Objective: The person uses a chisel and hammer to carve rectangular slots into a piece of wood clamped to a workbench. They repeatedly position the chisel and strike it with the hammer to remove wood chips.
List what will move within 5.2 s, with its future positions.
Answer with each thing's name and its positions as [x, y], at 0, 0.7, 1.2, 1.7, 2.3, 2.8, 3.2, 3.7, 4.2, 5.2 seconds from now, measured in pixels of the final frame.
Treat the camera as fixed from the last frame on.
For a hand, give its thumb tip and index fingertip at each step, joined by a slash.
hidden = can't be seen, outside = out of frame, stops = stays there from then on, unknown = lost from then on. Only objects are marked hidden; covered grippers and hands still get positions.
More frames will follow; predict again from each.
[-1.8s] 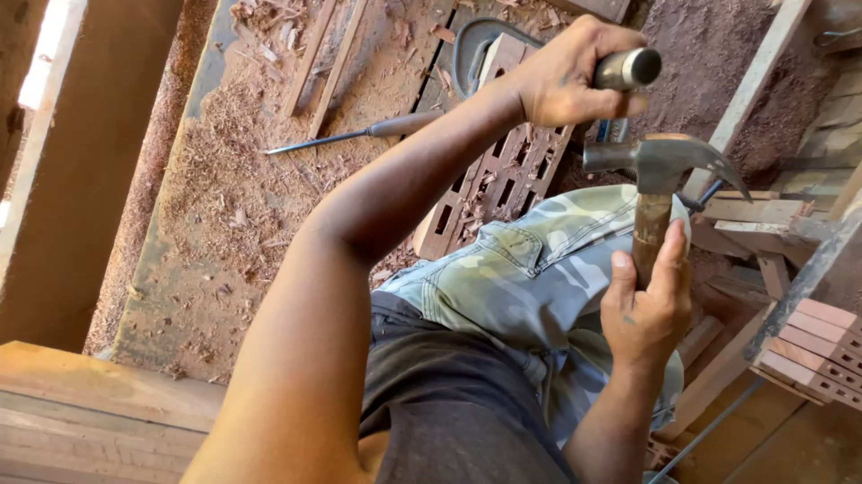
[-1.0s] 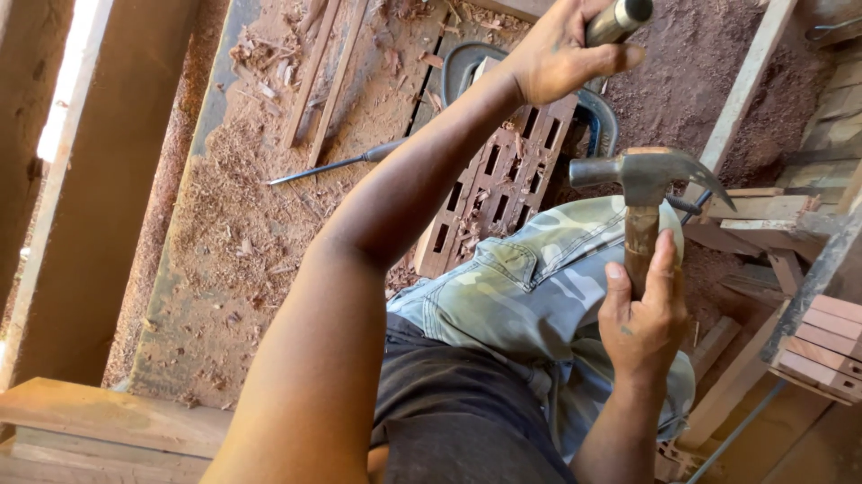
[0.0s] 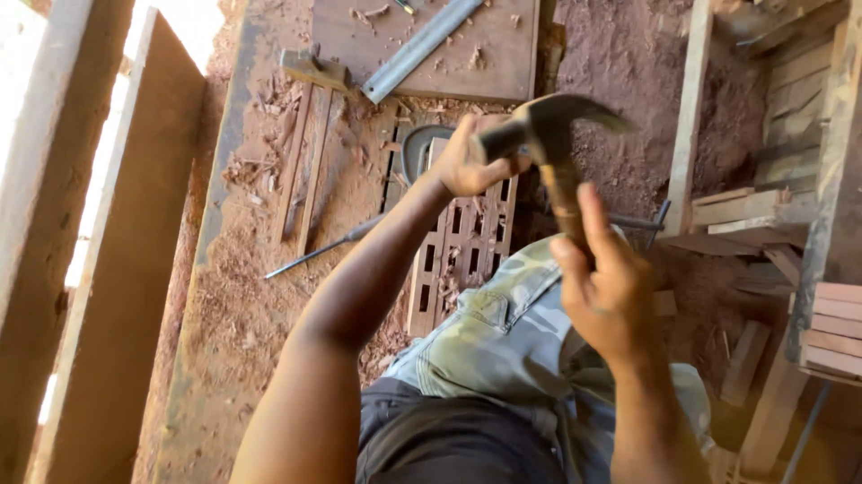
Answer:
claw hammer: [566, 195] [770, 247] [596, 257] [597, 259] [609, 256] [531, 208] [574, 206] [602, 266] [622, 275] [558, 236]
wide chisel with black metal-capped handle: [478, 152] [488, 160] [483, 139] [487, 116] [483, 146] [464, 170] [483, 166] [481, 231] [488, 255] [467, 193]
left hand: [527, 163]/[510, 147] [523, 178]/[502, 173] [520, 140]/[508, 141] [531, 113]/[512, 121] [521, 147]/[504, 150] [521, 166]/[513, 173] [517, 172]/[515, 165] [502, 276]/[498, 241] [527, 277]/[507, 269] [499, 193]/[482, 188]
right hand: [564, 240]/[580, 188] [709, 273]/outside [586, 289]/[610, 245] [582, 286]/[611, 239] [598, 280]/[631, 235] [529, 253]/[543, 198] [562, 253]/[602, 206] [587, 287]/[609, 247] [611, 289]/[633, 244] [567, 279]/[592, 251]

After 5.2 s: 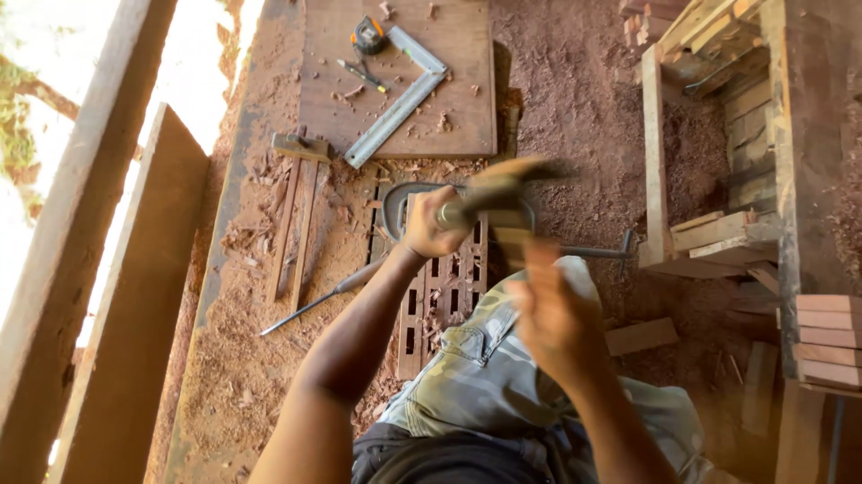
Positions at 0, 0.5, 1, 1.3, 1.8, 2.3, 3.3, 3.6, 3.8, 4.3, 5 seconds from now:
claw hammer: [519, 253] [548, 201] [578, 253] [589, 260] [594, 255] [593, 255] [593, 257] stops
wide chisel with black metal-capped handle: [443, 222] [442, 187] [398, 169] [426, 178] [412, 185] [429, 177] [415, 192] [419, 189] [422, 195] [425, 187] [432, 188]
left hand: [473, 218]/[456, 215] [471, 184]/[462, 188] [440, 162]/[425, 146] [469, 162]/[448, 159] [445, 166]/[434, 176] [465, 163]/[452, 175] [450, 179]/[437, 189] [452, 179]/[441, 188] [452, 181]/[440, 190] [459, 174]/[446, 183] [469, 180]/[453, 188]
right hand: [534, 292]/[548, 263] [539, 255]/[570, 212] [566, 274]/[585, 233] [578, 272]/[601, 231] [583, 269]/[608, 229] [581, 269]/[606, 229] [581, 271]/[607, 231] [583, 272]/[608, 232] [586, 272]/[611, 232] stops

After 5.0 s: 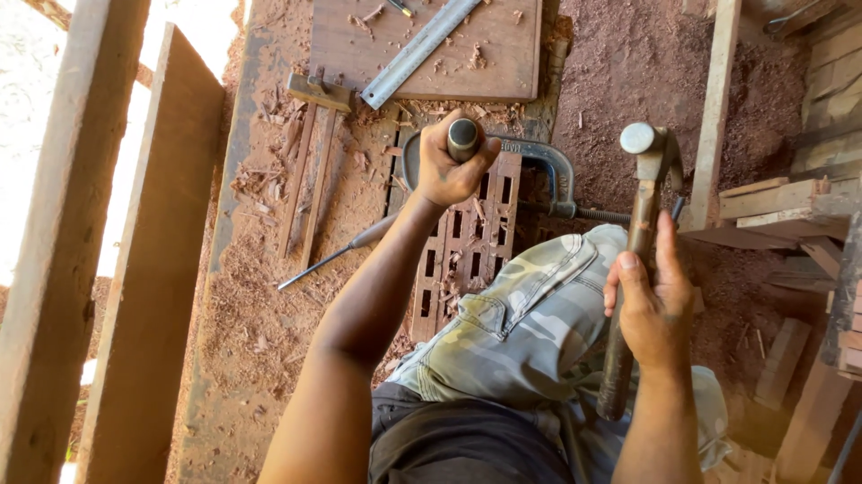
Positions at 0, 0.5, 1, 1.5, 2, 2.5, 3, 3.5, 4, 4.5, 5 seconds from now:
claw hammer: [641, 239] [640, 238] [639, 232] [644, 214] [554, 154] [531, 149] [550, 193] [636, 243] [635, 243] [635, 246] [740, 158]
wide chisel with black metal-capped handle: [458, 148] [462, 126] [460, 108] [456, 129] [456, 129] [458, 133] [446, 191] [430, 124] [447, 119] [448, 121] [452, 151]
left hand: [501, 140]/[482, 148] [506, 117]/[487, 125] [503, 100]/[479, 109] [495, 123]/[475, 128] [492, 135]/[478, 135] [489, 145]/[486, 123] [471, 191]/[458, 198] [473, 100]/[459, 114] [490, 103]/[470, 117] [488, 106]/[467, 118] [487, 147]/[470, 153]
right hand: [629, 256]/[664, 212] [629, 255]/[663, 209] [622, 254]/[655, 202] [613, 243]/[669, 178] [559, 215]/[580, 148] [532, 224]/[549, 163] [549, 256]/[559, 199] [618, 260]/[650, 216] [617, 266]/[652, 212] [618, 268]/[652, 214] [649, 214]/[723, 161]

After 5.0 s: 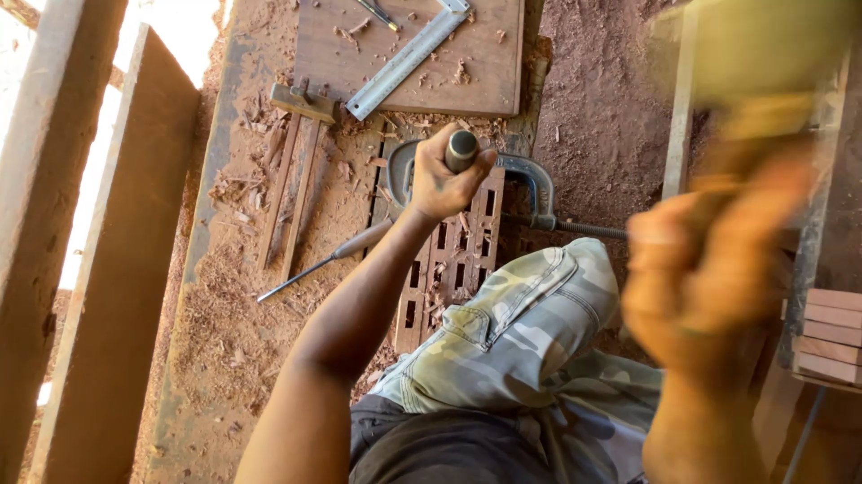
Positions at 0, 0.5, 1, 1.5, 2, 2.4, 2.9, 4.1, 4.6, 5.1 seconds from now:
claw hammer: [734, 168] [779, 201] [590, 272] [590, 270] [735, 226] [510, 232] [491, 238] [613, 254] [599, 247] [582, 250]
wide chisel with black metal-capped handle: [457, 160] [463, 176] [419, 173] [438, 172] [463, 174] [444, 199] [430, 208] [311, 308] stops
narrow chisel with wooden handle: [330, 258] [330, 258] [330, 258] [330, 258] [330, 258] [330, 258] [330, 258] [344, 252] [304, 198] [428, 149]
left hand: [491, 157]/[473, 163] [500, 168]/[481, 173] [448, 154]/[441, 158] [479, 156]/[466, 162] [497, 163]/[474, 172] [489, 160]/[473, 164] [470, 192]/[464, 177] [365, 258]/[355, 248] [312, 174]/[308, 161] [441, 124]/[429, 104]
right hand: [650, 219]/[723, 169] [662, 237]/[783, 180] [571, 295]/[599, 246] [573, 297]/[601, 252] [690, 272]/[733, 238] [518, 254]/[528, 198] [504, 258]/[502, 210] [596, 276]/[619, 228] [584, 278]/[611, 228] [564, 277]/[589, 230]

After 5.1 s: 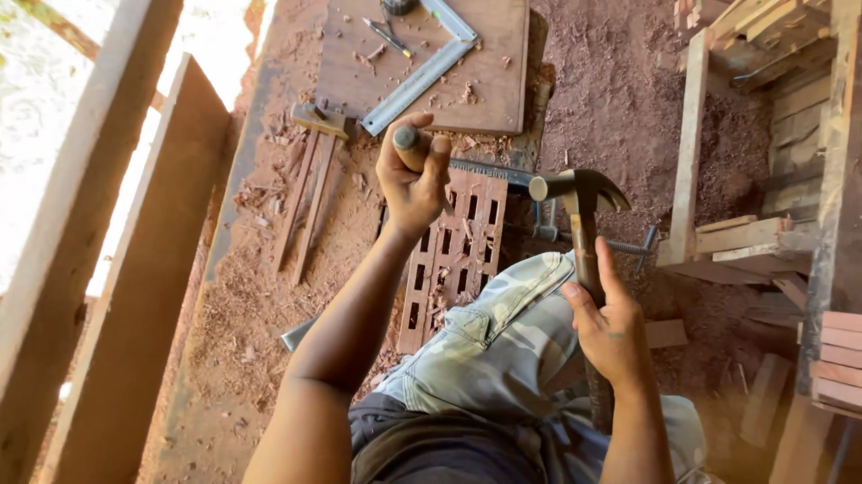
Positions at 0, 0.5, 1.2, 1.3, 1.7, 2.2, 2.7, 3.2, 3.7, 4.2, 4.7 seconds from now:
claw hammer: [586, 262] [587, 259] [596, 241] [654, 187] [516, 190] [550, 164] [570, 237] [611, 255] [603, 253] stops
narrow chisel with wooden handle: [420, 161] [401, 159] [426, 153] [441, 149] [443, 172] [463, 165] [472, 170] [456, 257] [452, 201] [468, 143] [458, 142]
left hand: [443, 139]/[431, 121] [409, 137]/[418, 144] [466, 129]/[454, 155] [486, 139]/[467, 158] [484, 148]/[478, 155] [496, 161]/[481, 137] [514, 161]/[498, 159] [478, 281]/[472, 275] [477, 222]/[473, 208] [480, 117]/[451, 123] [471, 123]/[460, 140]
right hand: [567, 289]/[594, 243] [568, 284]/[595, 238] [586, 265]/[610, 216] [637, 231]/[667, 162] [539, 226]/[536, 156] [570, 220]/[570, 173] [570, 275]/[583, 216] [600, 280]/[620, 238] [592, 282]/[617, 237] stops

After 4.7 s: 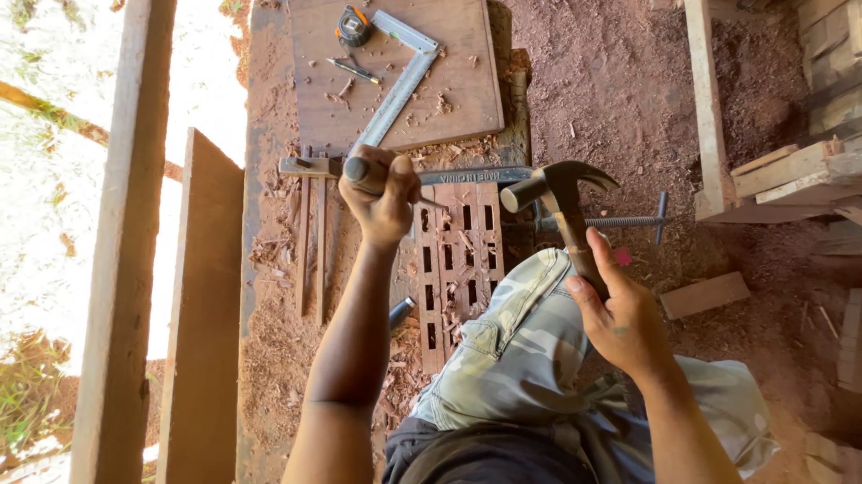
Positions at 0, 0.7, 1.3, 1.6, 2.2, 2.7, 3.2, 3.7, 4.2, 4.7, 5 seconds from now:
claw hammer: [578, 245] [591, 251] [568, 239] [805, 254] [610, 199] [560, 278] [560, 279] [547, 293] [557, 294] [565, 290] [578, 282]
narrow chisel with wooden handle: [385, 183] [468, 162] [489, 195] [458, 189] [448, 193] [432, 204] [436, 136] [343, 268] [371, 191] stops
left hand: [406, 153]/[403, 171] [507, 151]/[492, 149] [517, 181]/[510, 170] [482, 175]/[472, 173] [471, 182]/[459, 190] [459, 180]/[450, 192] [431, 75]/[433, 82] [359, 253]/[338, 223] [375, 163]/[377, 172] [395, 173]/[394, 183] [386, 173]/[385, 184]
right hand: [572, 284]/[588, 232] [581, 283]/[605, 233] [570, 270]/[585, 218] [737, 264]/[804, 214] [648, 248]/[640, 234] [551, 312]/[570, 266] [552, 314]/[572, 267] [540, 324]/[554, 279] [547, 325]/[568, 281] [557, 318]/[575, 274] [567, 318]/[589, 270]

